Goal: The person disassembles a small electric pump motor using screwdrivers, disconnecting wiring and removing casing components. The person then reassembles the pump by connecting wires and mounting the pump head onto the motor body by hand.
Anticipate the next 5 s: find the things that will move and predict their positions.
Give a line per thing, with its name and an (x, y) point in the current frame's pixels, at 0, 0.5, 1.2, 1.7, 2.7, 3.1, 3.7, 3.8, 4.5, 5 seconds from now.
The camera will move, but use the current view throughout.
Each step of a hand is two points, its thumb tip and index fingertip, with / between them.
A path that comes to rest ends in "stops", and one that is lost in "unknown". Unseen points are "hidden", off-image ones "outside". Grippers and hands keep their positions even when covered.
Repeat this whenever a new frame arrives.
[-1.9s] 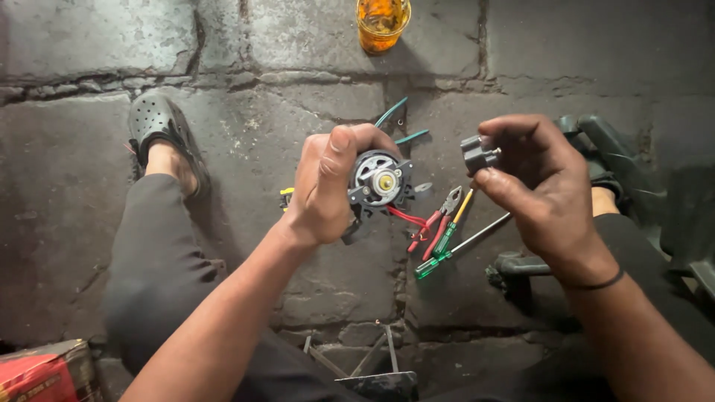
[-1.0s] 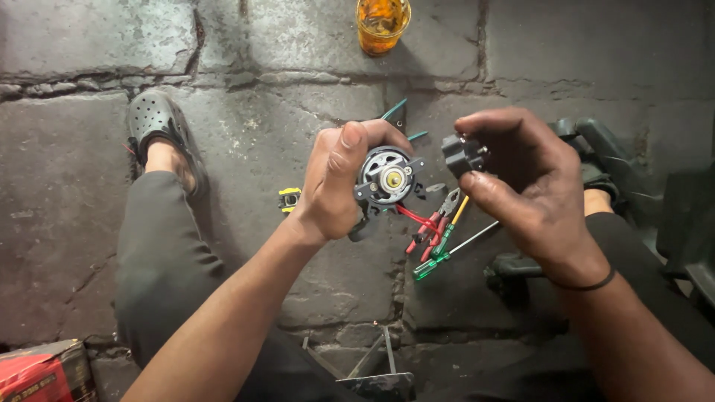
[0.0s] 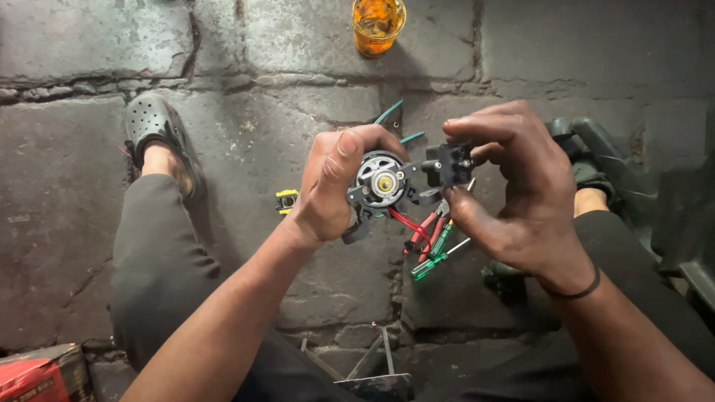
black pump motor body with wires: (378, 184) (379, 183) (273, 176) (268, 175) (243, 166) (312, 222) (407, 308) (423, 287) (434, 218) (430, 218)
small black plastic cover with screws: (448, 165) (454, 161) (436, 188) (410, 234) (390, 253) (370, 271) hidden hidden hidden hidden
yellow and black pump head: (287, 202) (287, 202) (287, 202) (287, 202) (297, 152) (464, 278) (641, 400) (638, 345) (536, 143) (520, 142)
left hand: (346, 138)/(401, 164) (349, 135)/(402, 163) (221, 127)/(284, 156) (204, 128)/(280, 153) (170, 110)/(251, 135) (296, 159)/(335, 184) (432, 262)/(434, 271) (446, 234)/(450, 248) (422, 180)/(448, 194) (413, 184)/(444, 190)
right hand: (454, 187)/(458, 133) (463, 184)/(464, 131) (432, 198)/(433, 173) (406, 246)/(412, 227) (350, 195)/(369, 174) (483, 183)/(477, 148) (608, 300)/(548, 214) (614, 280)/(544, 191) (564, 171)/(507, 118) (537, 185)/(515, 102)

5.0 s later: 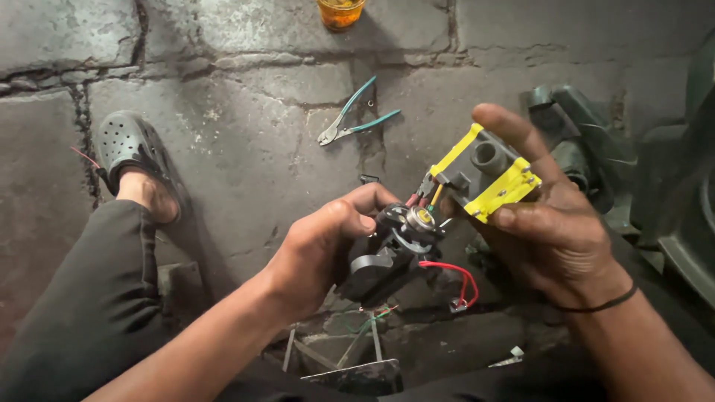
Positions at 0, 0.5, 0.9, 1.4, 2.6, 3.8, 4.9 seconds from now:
yellow and black pump head: (484, 173) (431, 200) (427, 186) hidden hidden hidden hidden
left hand: (364, 219)/(404, 217) (354, 210)/(397, 215) (361, 208)/(392, 224) (370, 196)/(410, 213) (371, 191)/(402, 210) (370, 204)/(398, 215) (368, 198)/(409, 217)
right hand: (505, 223)/(481, 114) (470, 223)/(452, 116) (495, 171)/(432, 145) (487, 176)/(427, 156) (448, 213)/(427, 138) (444, 239)/(434, 152) (519, 187)/(468, 129)

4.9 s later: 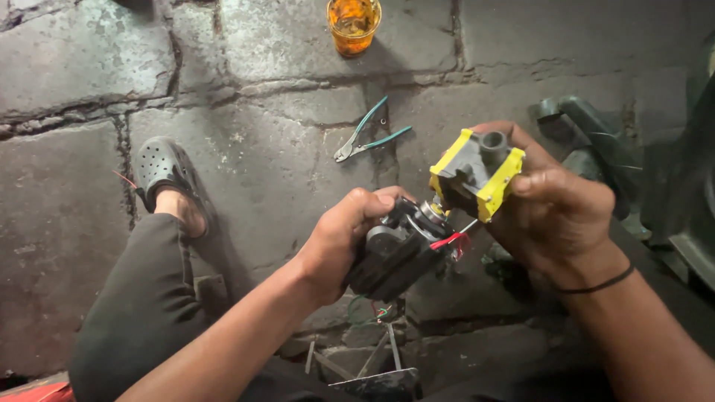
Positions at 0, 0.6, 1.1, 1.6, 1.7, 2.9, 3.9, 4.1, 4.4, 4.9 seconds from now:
black pump motor body with wires: (397, 250) (403, 258) (394, 256) (412, 262) (418, 263) (395, 204) (392, 189) (399, 177) (401, 184) (437, 191)
yellow and black pump head: (476, 173) (463, 185) (441, 193) (465, 201) (470, 200) (541, 183) (568, 153) (576, 126) (585, 97) (603, 31)
left hand: (381, 201)/(420, 218) (386, 206)/(437, 217) (388, 210)/(433, 203) (406, 210)/(435, 225) (408, 216)/(443, 230) (385, 234)/(418, 166) (372, 226)/(390, 139) (370, 213)/(389, 138) (370, 215)/(397, 135) (406, 166)/(445, 135)
right hand: (518, 183)/(469, 135) (508, 198)/(480, 146) (518, 209)/(469, 169) (498, 194)/(470, 166) (504, 192)/(474, 170) (584, 212)/(502, 101) (618, 183)/(578, 103) (602, 174)/(603, 55) (644, 134)/(607, 26) (696, 79)/outside

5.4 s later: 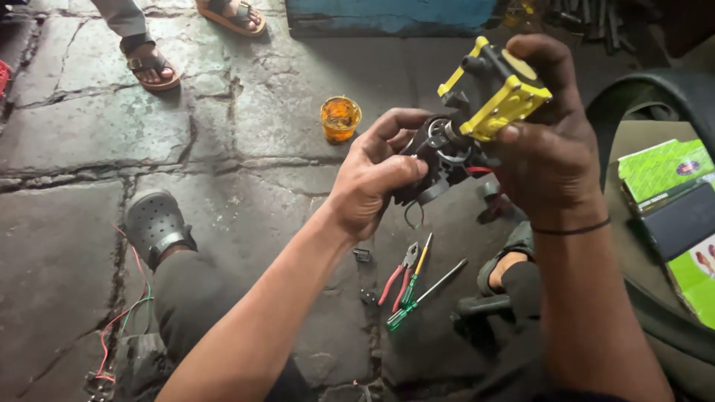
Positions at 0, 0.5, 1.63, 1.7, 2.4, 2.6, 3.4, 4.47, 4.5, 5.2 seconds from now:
black pump motor body with wires: (428, 162) (425, 161) (424, 167) (425, 167) (412, 189) (411, 195) (416, 200) (441, 178) stops
yellow and black pump head: (492, 92) (475, 98) (473, 102) (472, 102) (473, 123) (470, 129) (473, 139) (492, 129) stops
left hand: (418, 167)/(435, 120) (419, 150)/(433, 117) (400, 127)/(428, 133) (399, 126)/(433, 133) (396, 139)/(453, 162) (401, 143)/(463, 171) (409, 155)/(475, 175) (451, 215)/(452, 189) (453, 214)/(451, 192) (447, 206)/(445, 190)
right hand: (503, 139)/(518, 59) (486, 138)/(495, 60) (476, 131)/(490, 67) (475, 130)/(490, 69) (560, 114)/(512, 100) (534, 132)/(482, 70) (498, 146)/(457, 87) (514, 121)/(482, 87) (511, 123)/(481, 89) (500, 123)/(481, 103)

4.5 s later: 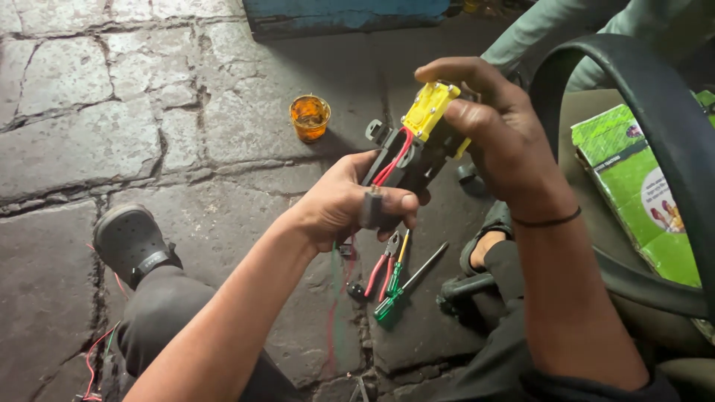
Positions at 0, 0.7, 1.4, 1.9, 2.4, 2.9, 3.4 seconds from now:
black pump motor body with wires: (400, 168) (397, 166) (403, 172) (403, 174) (398, 181) (394, 201) (397, 211)
yellow and black pump head: (439, 115) (437, 116) (435, 129) (433, 132) (426, 135) (443, 178) (442, 197)
left hand: (412, 201)/(413, 181) (408, 195)/(408, 180) (411, 204)/(408, 190) (414, 205)/(411, 195) (414, 209)/(411, 196) (403, 235)/(399, 199) (406, 238)/(400, 198)
right hand: (456, 108)/(427, 78) (444, 108)/(427, 91) (435, 124)/(417, 105) (432, 129)/(418, 102) (433, 129)/(407, 102) (441, 99)/(390, 142) (419, 157)/(393, 172)

